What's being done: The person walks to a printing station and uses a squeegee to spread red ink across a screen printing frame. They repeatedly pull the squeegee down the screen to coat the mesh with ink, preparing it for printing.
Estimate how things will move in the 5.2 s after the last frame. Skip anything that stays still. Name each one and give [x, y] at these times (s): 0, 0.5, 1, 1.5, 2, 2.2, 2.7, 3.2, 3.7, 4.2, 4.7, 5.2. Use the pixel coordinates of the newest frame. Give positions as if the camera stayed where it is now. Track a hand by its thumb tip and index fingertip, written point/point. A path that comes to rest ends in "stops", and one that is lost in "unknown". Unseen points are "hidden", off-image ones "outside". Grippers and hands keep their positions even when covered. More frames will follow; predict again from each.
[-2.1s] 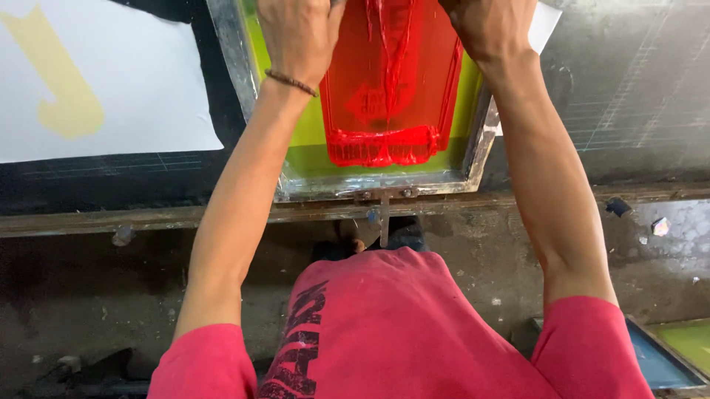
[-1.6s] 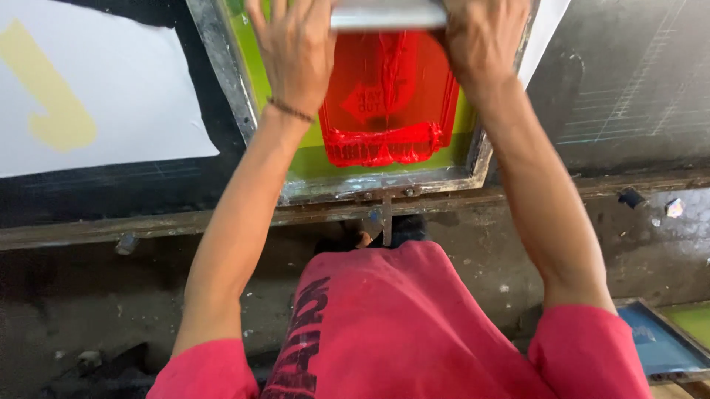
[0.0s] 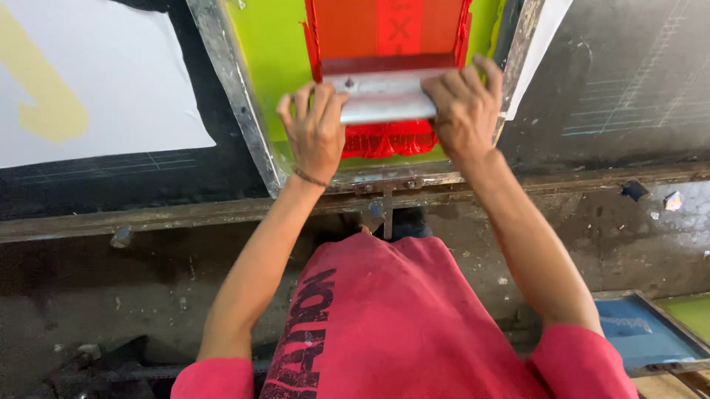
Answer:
metal squeegee with red blade: [387, 92] [388, 142] outside [389, 103] [387, 154] [387, 160] [388, 190] [439, 135] [509, 115] [531, 117] [434, 133] [391, 139]
green mesh screen printing frame: [372, 61] [372, 61] [372, 61] [372, 61] [372, 61] [372, 61] [372, 61] [370, 56] [361, 44] [357, 47] [265, 62] [237, 63]
left hand: [345, 92]/[342, 91] [347, 145]/[350, 147] outside [349, 102]/[345, 106] [350, 157]/[352, 161] [350, 160]/[352, 164] [350, 194]/[360, 193] [295, 162]/[264, 149] [275, 154]/[248, 137] [268, 163]/[239, 144] [207, 196]/[171, 189] [188, 202]/[156, 191]
right hand: [434, 76]/[426, 77] [429, 128]/[428, 135] outside [433, 89]/[427, 89] [426, 144]/[419, 147] [428, 148]/[421, 153] [421, 191]/[413, 186] [452, 160]/[474, 146] [481, 136]/[485, 154] [501, 141]/[503, 161] [418, 167]/[430, 170] [395, 177]/[404, 158]

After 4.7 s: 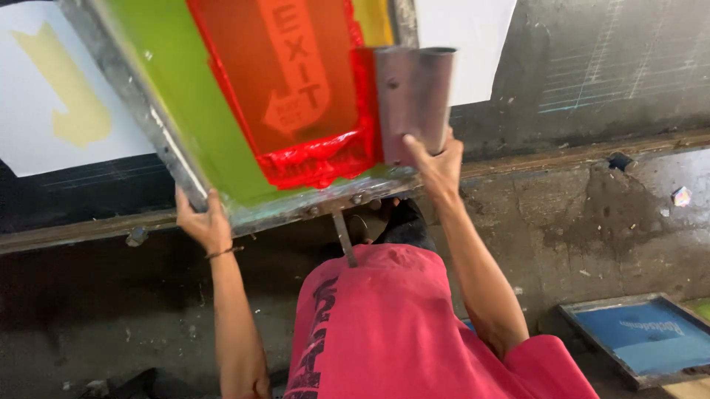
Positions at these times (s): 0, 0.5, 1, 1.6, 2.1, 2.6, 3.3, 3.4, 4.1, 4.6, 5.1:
metal squeegee with red blade: [410, 105] [374, 115] [399, 91] [404, 89] [402, 93] [407, 89] [406, 88] [412, 89] [456, 106] stops
green mesh screen printing frame: [266, 78] [242, 80] [259, 37] [267, 33] [263, 37] [256, 37] [254, 42] [266, 56] [303, 101] stops
left hand: [214, 187]/[182, 181] [197, 192]/[168, 183] [200, 147]/[170, 132] [202, 147]/[169, 137] [205, 152]/[173, 139] [203, 146]/[178, 139] [206, 138]/[178, 136] [209, 140]/[181, 140] [208, 147]/[186, 142] stops
right hand: [399, 137]/[411, 141] [380, 149]/[388, 134] [396, 125]/[440, 87] [402, 125]/[439, 90] [403, 130]/[411, 116] [405, 123]/[442, 88] [407, 121]/[437, 90] [408, 122]/[434, 95] [436, 140]/[442, 152] stops

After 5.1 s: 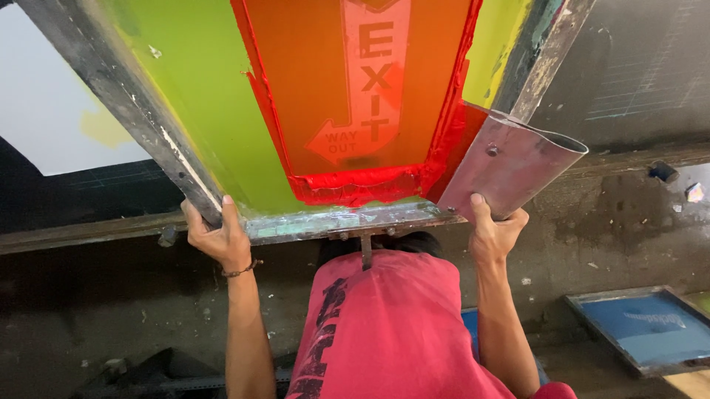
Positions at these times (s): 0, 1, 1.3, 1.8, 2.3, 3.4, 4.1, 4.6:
metal squeegee with red blade: [505, 165] [472, 170] [465, 166] [462, 168] [502, 159] [517, 153] [512, 158] [498, 162]
green mesh screen printing frame: [314, 100] [299, 93] [294, 89] [295, 98] [347, 113] [340, 103] [333, 104] [312, 96]
left hand: [223, 200]/[200, 193] [225, 194]/[188, 186] [218, 191]/[181, 188] [220, 195]/[183, 192] [230, 182]/[208, 176] [231, 194]/[207, 181] [233, 195]/[209, 187] [233, 192]/[200, 187]
right hand: [472, 195]/[478, 211] [464, 204]/[493, 176] [462, 206]/[464, 195] [454, 210]/[458, 196] [472, 189]/[478, 188] [487, 188]/[509, 197] [478, 185]/[483, 203] [468, 188]/[474, 201]

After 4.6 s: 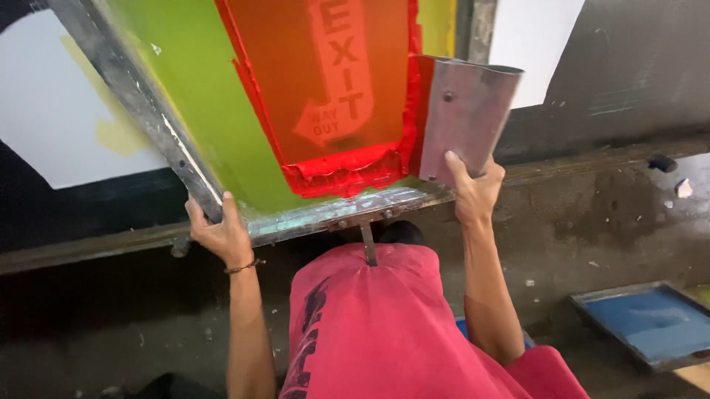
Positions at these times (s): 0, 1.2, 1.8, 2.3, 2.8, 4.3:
metal squeegee with red blade: [463, 120] [463, 136] [459, 135] [456, 136] [445, 132] [463, 146]
green mesh screen printing frame: [286, 89] [273, 69] [265, 64] [262, 64] [275, 67] [305, 109]
right hand: [441, 151]/[449, 162] [445, 159]/[454, 178] [443, 163]/[454, 170] [442, 164]/[453, 162] [438, 163]/[449, 153] [450, 181]/[483, 175]

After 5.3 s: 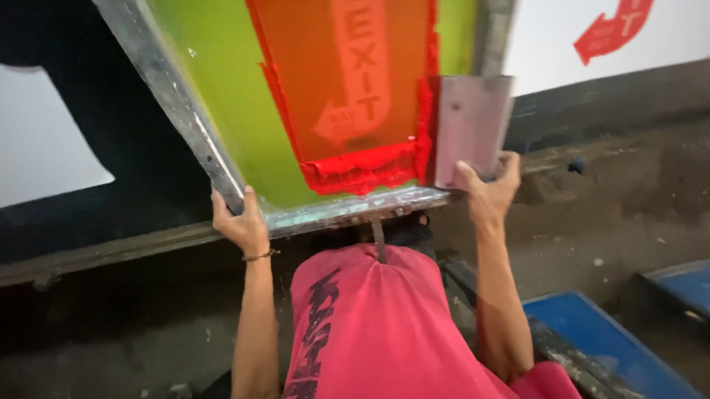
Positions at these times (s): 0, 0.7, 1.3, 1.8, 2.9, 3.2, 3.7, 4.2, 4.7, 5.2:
metal squeegee with red blade: [468, 131] [455, 132] [456, 130] [458, 134] [455, 144] [455, 144] [455, 144] hidden hidden hidden
green mesh screen printing frame: [316, 86] [295, 71] [309, 88] [214, 225] stops
left hand: [247, 189]/[221, 185] [247, 189]/[216, 181] [266, 228]/[255, 233] [337, 274]/[346, 274] [286, 336]/[298, 326] [162, 360]/[174, 350] outside/[6, 372] outside outside outside
right hand: [459, 166]/[489, 158] [458, 168]/[486, 161] [451, 172]/[490, 162] [459, 196]/[496, 175] [471, 352]/[556, 309] [234, 359]/[224, 338] [20, 358]/outside outside outside outside

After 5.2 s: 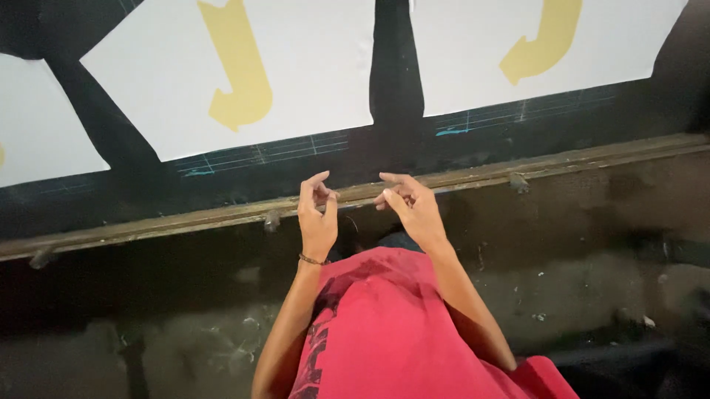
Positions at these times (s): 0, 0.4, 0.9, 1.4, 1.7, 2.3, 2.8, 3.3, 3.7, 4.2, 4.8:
left hand: [328, 195]/[327, 175] [322, 201]/[321, 181] [304, 197]/[304, 179] [296, 197]/[296, 180] [301, 198]/[299, 180] [302, 199]/[300, 182] [303, 202]/[303, 185] [306, 202]/[305, 186] [310, 200]/[310, 186] [315, 197]/[317, 182] [317, 199]/[320, 182]
right hand: [386, 193]/[378, 176] [361, 198]/[354, 181] [350, 194]/[346, 179] [345, 193]/[340, 180] [345, 194]/[340, 181] [346, 196]/[341, 183] [346, 198]/[341, 185] [349, 199]/[344, 185] [353, 200]/[349, 186] [361, 199]/[356, 183] [363, 200]/[358, 184]

